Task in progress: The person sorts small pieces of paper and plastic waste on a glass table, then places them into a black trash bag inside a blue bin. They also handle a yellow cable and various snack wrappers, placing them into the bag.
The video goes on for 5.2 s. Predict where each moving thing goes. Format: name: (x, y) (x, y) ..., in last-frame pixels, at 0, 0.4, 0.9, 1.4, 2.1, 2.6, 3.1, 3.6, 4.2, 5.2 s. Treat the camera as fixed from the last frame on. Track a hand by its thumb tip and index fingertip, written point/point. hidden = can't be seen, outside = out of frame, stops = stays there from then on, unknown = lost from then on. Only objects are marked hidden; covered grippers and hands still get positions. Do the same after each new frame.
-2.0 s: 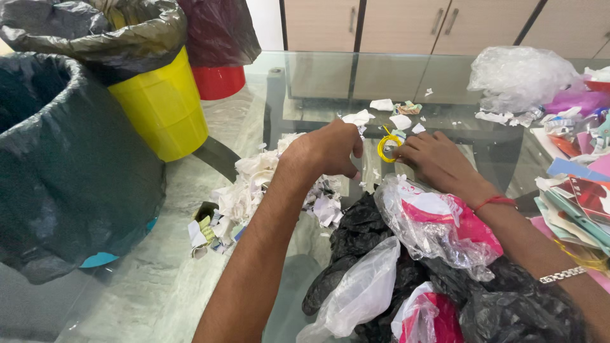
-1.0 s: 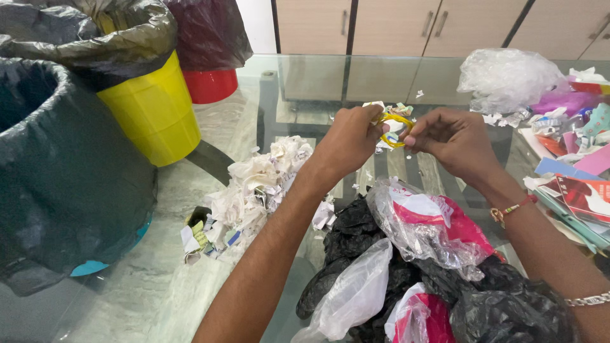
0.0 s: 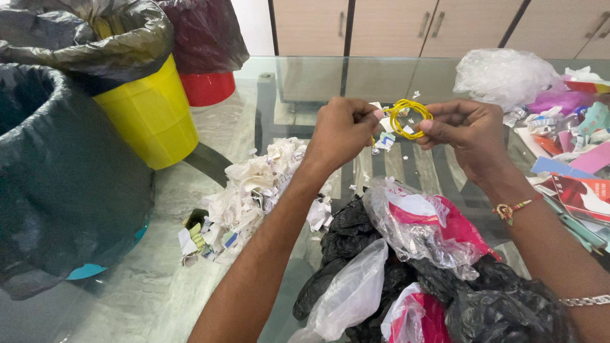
coiled yellow cable: (410, 119) (410, 119) (402, 120) (403, 121) (418, 122) (486, 128) (597, 184) (594, 197) stops
left hand: (378, 116)/(376, 117) (393, 127)/(387, 130) (399, 124)/(393, 134) (400, 120)/(378, 116) (417, 130)/(406, 127) (420, 137)/(404, 120) (415, 144)/(401, 125) (403, 150)/(391, 137) (365, 175)/(360, 152) (351, 151)/(355, 138)
right hand: (427, 124)/(427, 111) (423, 122)/(426, 115) (418, 125)/(422, 122) (422, 126)/(419, 118) (424, 124)/(426, 113) (488, 133)/(476, 121) (600, 165)/(594, 160) (598, 178)/(587, 173) (453, 186)/(446, 171) (403, 147)/(400, 134)

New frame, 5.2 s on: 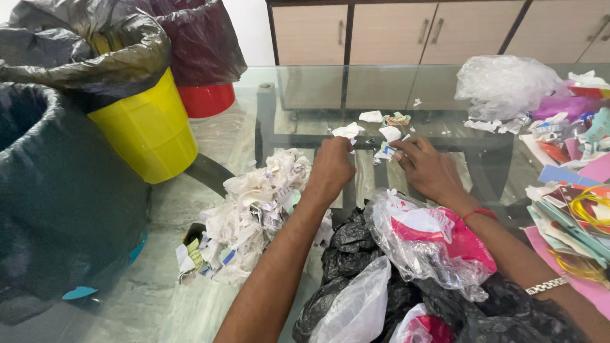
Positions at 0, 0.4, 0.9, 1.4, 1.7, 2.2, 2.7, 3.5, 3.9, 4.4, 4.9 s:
paper scrap with blue and green print: (385, 152) (388, 150) (389, 159) (405, 160) (418, 148) (423, 145) (405, 154) (322, 178) stops
crumpled orange and green wrapper: (396, 119) (396, 119) (396, 119) (396, 119) (396, 119) (396, 119) (396, 119) (396, 119) (396, 119) (396, 119) (391, 106)
left hand: (345, 163)/(348, 150) (354, 164)/(349, 138) (355, 169)/(356, 151) (346, 164)/(356, 154) (348, 162)/(354, 152) (327, 191)/(336, 159) (398, 159)/(384, 136) (316, 157)/(329, 152) (317, 193)/(325, 162) (331, 163)/(330, 135) (321, 142)/(314, 125)
right hand: (396, 158)/(393, 145) (382, 175)/(376, 160) (382, 180)/(380, 170) (397, 162)/(403, 149) (411, 149)/(427, 135) (418, 145)/(440, 129) (406, 155)/(410, 134) (423, 156)/(452, 122) (427, 145)/(471, 117) (406, 120)/(425, 98) (392, 80)/(388, 91)

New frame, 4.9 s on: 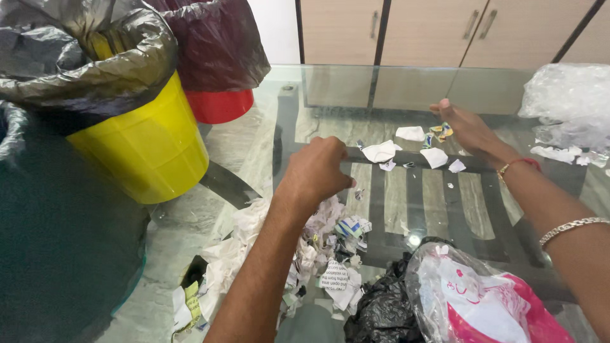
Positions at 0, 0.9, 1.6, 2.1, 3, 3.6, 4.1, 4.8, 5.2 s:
crumpled orange and green wrapper: (439, 132) hidden (420, 154) (409, 154) (385, 156) stops
crumpled white paper scrap: (380, 152) (403, 182) (411, 185) (411, 185) (411, 185) (411, 203) (424, 207) (403, 203) (341, 208)
rectangular white paper scrap: (411, 133) (400, 159) (396, 171) stops
folded white paper scrap: (435, 157) (435, 157) (435, 157) (435, 157) (433, 168) (437, 187) (445, 196) (453, 209) (447, 209)
left hand: (352, 185)/(343, 160) (360, 201)/(346, 163) (361, 200)/(346, 165) (356, 198)/(345, 174) (370, 220)/(356, 171) (405, 226)/(419, 195) (423, 239)/(414, 207) (409, 203)/(402, 189) (338, 214)/(346, 198)
right hand: (445, 101)/(434, 110) (386, 171)/(394, 165) (402, 123)/(409, 127) (343, 168)/(340, 161) (440, 155)/(440, 156) (457, 209)/(445, 185) (461, 210)/(458, 191) (468, 222)/(468, 200) (461, 225)/(449, 195)

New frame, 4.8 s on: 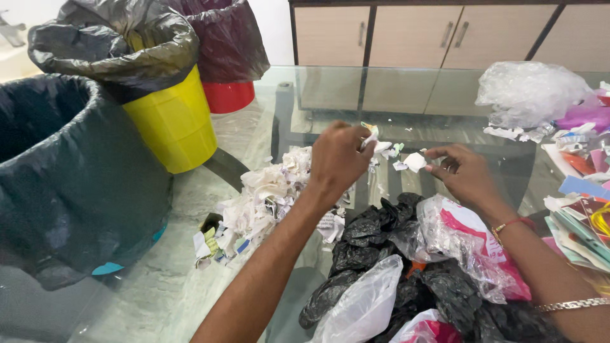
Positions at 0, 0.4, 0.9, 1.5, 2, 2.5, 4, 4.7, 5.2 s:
crumpled white paper scrap: (370, 140) (326, 139) (324, 164) (321, 195) stops
folded white paper scrap: (415, 162) (411, 161) (438, 148) (438, 145) (412, 144) (353, 149) hidden hidden hidden
small white paper scrap: (437, 172) (437, 172) (437, 172) (437, 172) (437, 172) (437, 172) (417, 168) (437, 148) (413, 147)
left hand: (375, 141)/(370, 133) (325, 148)/(331, 138) (322, 196)/(339, 160) (358, 180)/(360, 157) (411, 152)/(407, 129) (351, 149)/(354, 140) (338, 193)/(354, 169) (392, 170)/(389, 149) (404, 149)/(406, 143)
right hand: (425, 169)/(425, 154) (420, 173)/(411, 149) (434, 154)/(445, 143) (449, 145)/(453, 139) (428, 143)/(427, 137) (434, 164)/(442, 158) (429, 178)/(409, 171) (442, 147)/(438, 141) (409, 151)/(410, 141)

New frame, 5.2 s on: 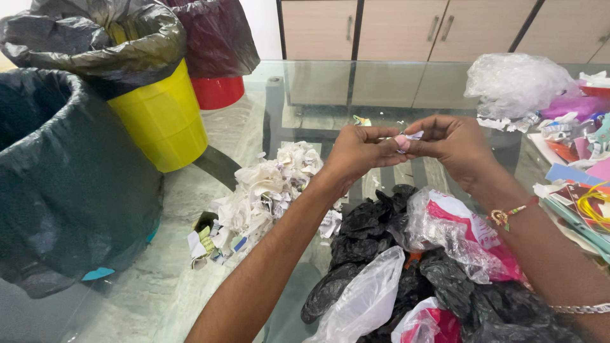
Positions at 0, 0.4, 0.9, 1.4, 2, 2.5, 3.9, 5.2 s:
small white paper scrap: (409, 139) (398, 144) (393, 142) (321, 170) hidden hidden hidden hidden
small white and green paper scrap: (388, 143) (388, 143) (388, 143) (388, 143) (388, 143) (388, 143) (396, 151) (411, 160)
left hand: (400, 141)/(402, 136) (402, 158)/(397, 143) (395, 150)/(389, 145) (318, 172)/(324, 160) (343, 195)/(355, 166) (384, 194)/(398, 165) (364, 174)/(367, 171) (376, 157)/(375, 151)
right hand: (405, 143)/(406, 134) (403, 147)/(402, 141) (399, 156)/(397, 143) (404, 158)/(404, 151) (385, 183)/(379, 167) (398, 170)/(413, 123) (393, 158)/(388, 146) (415, 165)/(402, 160)

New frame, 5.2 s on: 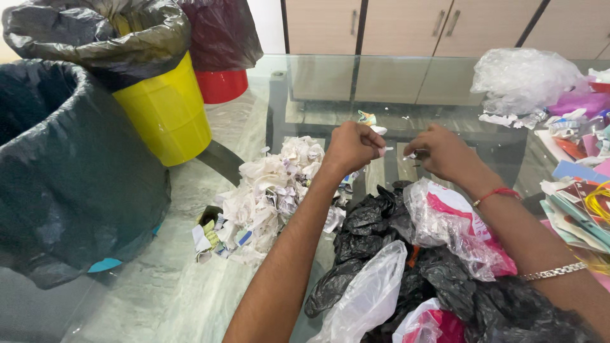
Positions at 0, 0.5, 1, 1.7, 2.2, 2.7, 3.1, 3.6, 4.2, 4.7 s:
small white and green paper scrap: (416, 155) (418, 154) (416, 143) (401, 148) (373, 148) (345, 148) hidden hidden hidden hidden
tiny printed paper scrap: hidden hidden hidden hidden (396, 187) (399, 185) (408, 162) (351, 142) hidden hidden
left hand: (380, 152)/(379, 146) (379, 155)/(384, 145) (380, 152)/(385, 146) (406, 155)/(396, 149) (355, 144)/(353, 140) (339, 146)/(343, 142) (354, 158)/(359, 151) (347, 146)/(343, 138) (299, 176)/(304, 155) (356, 144)/(348, 129)
right hand: (419, 161)/(407, 156) (418, 159)/(417, 153) (414, 148)/(415, 146) (406, 146)/(409, 141) (406, 142)/(400, 134) (399, 182)/(405, 173) (407, 154)/(407, 149) (399, 136)/(393, 131) (411, 143)/(411, 140) (390, 155)/(380, 136)

